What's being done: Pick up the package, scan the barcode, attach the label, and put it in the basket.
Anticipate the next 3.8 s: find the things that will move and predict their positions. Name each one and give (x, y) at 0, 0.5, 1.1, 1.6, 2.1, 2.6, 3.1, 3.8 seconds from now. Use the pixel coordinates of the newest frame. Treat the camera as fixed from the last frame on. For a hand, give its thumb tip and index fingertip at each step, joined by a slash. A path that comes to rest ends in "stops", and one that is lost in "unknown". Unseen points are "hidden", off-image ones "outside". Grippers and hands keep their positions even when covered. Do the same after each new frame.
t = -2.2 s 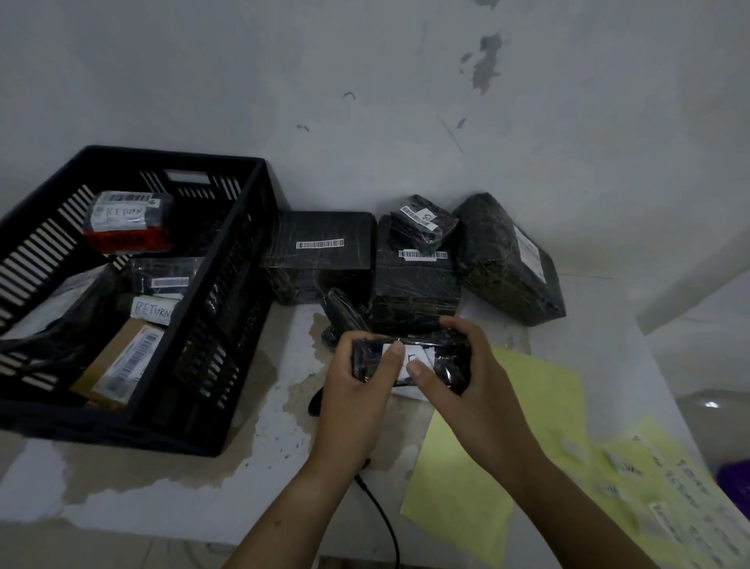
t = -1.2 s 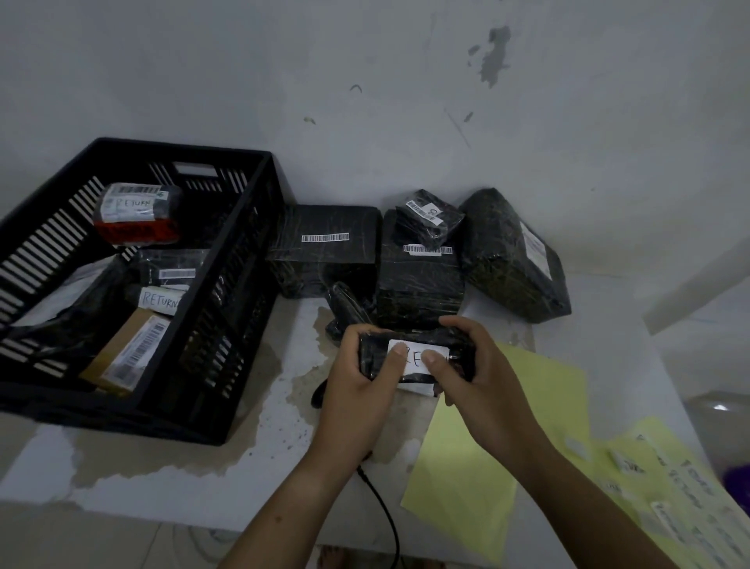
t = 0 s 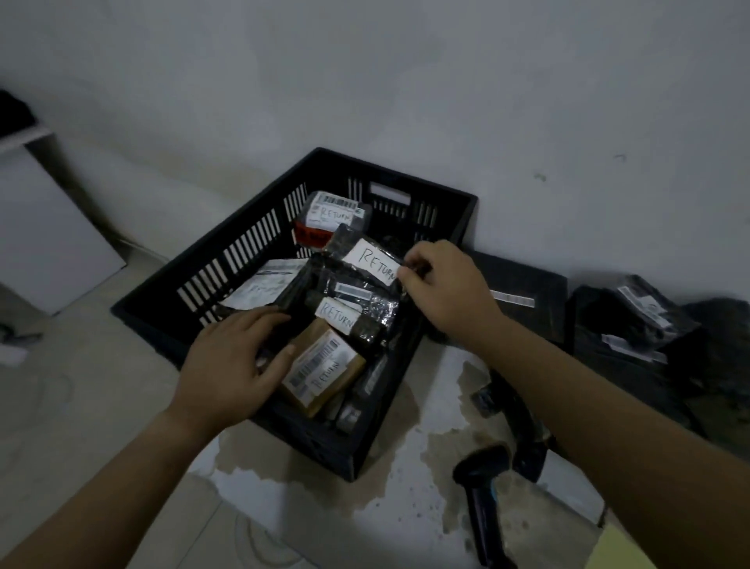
flat black plastic-wrapped package: (366, 258) (348, 289) stops
small black package marked B: (647, 310) (647, 310) (647, 310) (647, 310) (640, 308) (612, 309) (631, 363) (516, 387)
left hand: (292, 346)/(288, 324) (287, 348)/(287, 323) (288, 351)/(287, 326) (462, 320)/(464, 283) (481, 310)/(463, 293) (479, 311)/(464, 292) (500, 343)/(492, 318) (534, 419)/(498, 379)
right hand: (400, 266)/(404, 268) (391, 290)/(387, 295) (381, 300)/(381, 295) (532, 406)/(528, 365) (657, 336)/(665, 311) (625, 334)/(657, 297) (644, 414)/(712, 344) (531, 511)/(565, 470)

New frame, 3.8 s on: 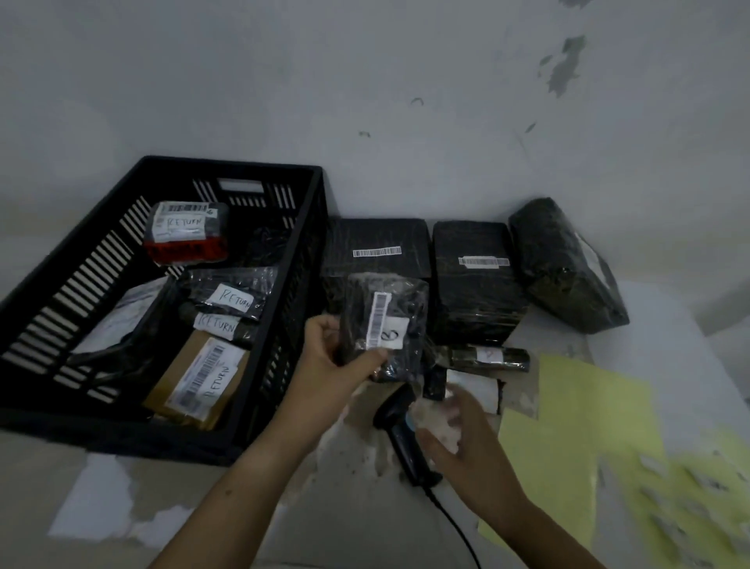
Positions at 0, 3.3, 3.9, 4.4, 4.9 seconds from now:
small black package marked B: (384, 326) hidden (389, 378) (404, 409) (496, 440)
black handheld barcode scanner: (402, 431) hidden (420, 426) (426, 453) (428, 438)

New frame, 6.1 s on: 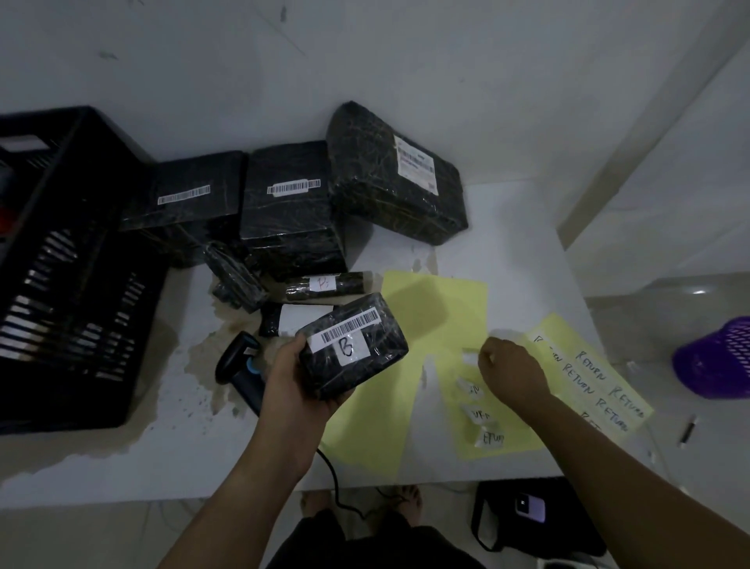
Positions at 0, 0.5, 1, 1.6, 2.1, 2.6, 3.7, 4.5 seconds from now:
small black package marked B: (352, 345) (353, 318) (347, 303) (334, 295) (352, 292) (354, 290) (354, 300) (154, 304)
white RETURN label: (471, 358) (437, 297) (345, 306) (349, 307) (354, 304) (348, 303) (350, 314) (146, 316)
left hand: (309, 336)/(336, 326) (315, 314)/(301, 287) (315, 301)/(309, 278) (325, 299)/(298, 270) (333, 312)/(310, 269) (333, 303)/(298, 253) (335, 306)/(298, 259) (56, 319)/(46, 266)
right hand: (488, 351)/(488, 359) (450, 294)/(433, 304) (361, 318)/(352, 299) (354, 321)/(360, 300) (368, 323)/(371, 297) (355, 296)/(376, 228) (364, 295)/(370, 243) (198, 294)/(196, 237)

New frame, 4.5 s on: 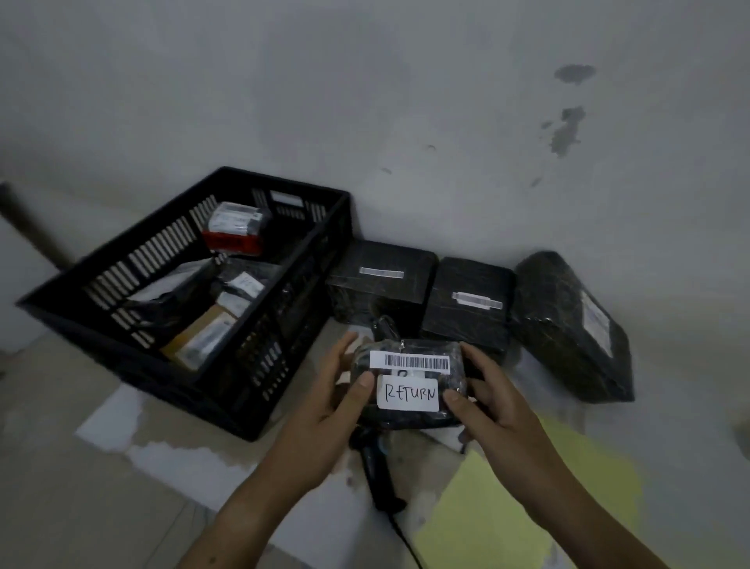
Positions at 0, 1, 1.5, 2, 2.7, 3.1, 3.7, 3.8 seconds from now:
small black package marked B: (408, 382) (209, 318) (197, 323) stops
long narrow black package: (386, 328) (386, 328) (386, 328) (386, 328) (395, 354) (394, 351) (370, 333) (366, 343)
white RETURN label: (408, 393) (212, 321) (199, 327) stops
left hand: (364, 374)/(359, 326) (142, 344)/(145, 325) (141, 344)/(143, 324) (227, 318)/(236, 301) (308, 296)/(308, 270) (310, 296)/(310, 268) (313, 295)/(327, 292) (312, 305)/(336, 310)
right hand: (449, 391)/(458, 342) (222, 297)/(214, 272) (214, 308)/(211, 288) (324, 374)/(327, 328) (396, 380)/(416, 360) (396, 376)/(404, 363) (382, 373)/(391, 338) (382, 382)/(389, 337)

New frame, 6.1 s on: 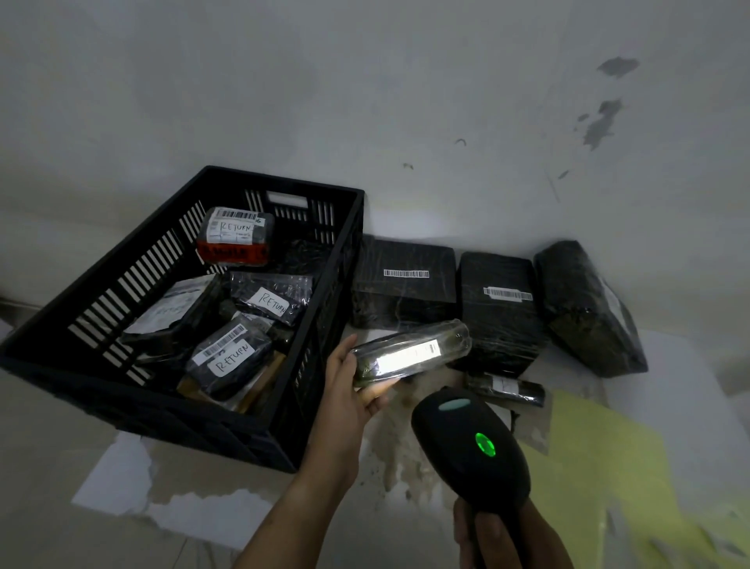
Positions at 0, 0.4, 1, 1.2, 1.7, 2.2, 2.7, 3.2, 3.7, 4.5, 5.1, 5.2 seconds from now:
long narrow black package: hidden hidden hidden (398, 350) (401, 384) (426, 421) (556, 476) (607, 494) (619, 475) (676, 466) (684, 471) (684, 476)
black handheld barcode scanner: hidden hidden hidden (466, 440) (416, 437) (429, 471) (430, 445) stops
white RETURN label: hidden hidden hidden hidden hidden hidden hidden (656, 545) (696, 525) (697, 466) (700, 461) (692, 464)

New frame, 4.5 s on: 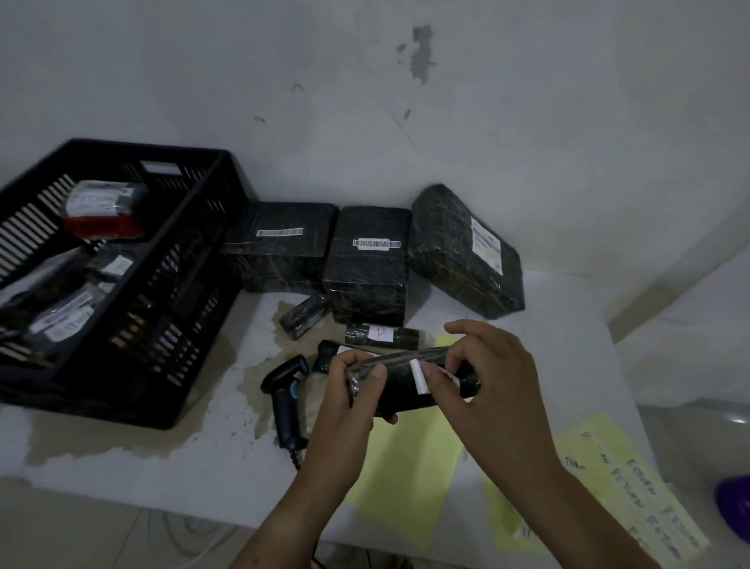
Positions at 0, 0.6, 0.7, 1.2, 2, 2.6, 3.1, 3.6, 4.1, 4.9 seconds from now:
long narrow black package: (410, 379) (410, 382) (411, 387) (418, 386) (418, 384) (410, 381) (322, 343) (133, 279) (115, 326) (89, 332)
white RETURN label: (422, 377) (426, 372) (420, 375) (415, 385) (409, 375) (399, 376) (310, 344) (132, 281) (115, 333) hidden
left hand: (383, 366)/(383, 361) (413, 379)/(388, 364) (412, 375)/(385, 368) (394, 357)/(382, 366) (386, 380)/(398, 368) (382, 374)/(389, 364) (276, 344)/(287, 331) (2, 308)/(13, 295) outside/(3, 311) (9, 314)/(34, 302)
right hand: (434, 367)/(453, 375) (421, 373)/(440, 373) (417, 376)/(435, 368) (441, 364)/(448, 348) (434, 382)/(429, 369) (429, 376)/(424, 371) (362, 353)/(362, 316) (177, 272)/(169, 247) (122, 291)/(110, 290) (107, 294)/(112, 284)

